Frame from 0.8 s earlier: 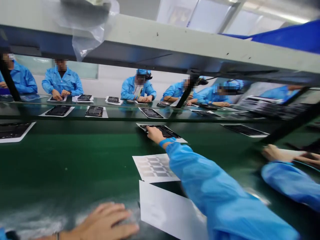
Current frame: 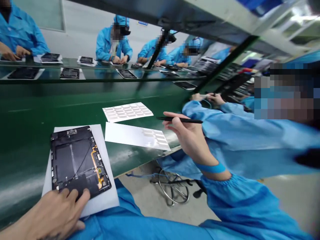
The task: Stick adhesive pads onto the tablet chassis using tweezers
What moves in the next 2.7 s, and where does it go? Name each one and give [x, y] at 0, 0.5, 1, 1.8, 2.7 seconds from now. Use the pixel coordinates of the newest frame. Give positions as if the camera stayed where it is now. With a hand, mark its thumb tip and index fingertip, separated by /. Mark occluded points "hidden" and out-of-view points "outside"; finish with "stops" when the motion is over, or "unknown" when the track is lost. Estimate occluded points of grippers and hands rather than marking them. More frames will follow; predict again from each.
black tweezers: [181, 120] [165, 125] [163, 124] [162, 123] [160, 122]
black tablet chassis: [78, 162] [74, 172] stops
white protective sheet: [102, 173] [96, 165] stops
left hand: [86, 207]/[91, 190] [145, 143]/[151, 137] [146, 143]/[153, 139] stops
right hand: [171, 118]/[163, 115] [160, 124]/[158, 127] [156, 122]/[157, 129] stops

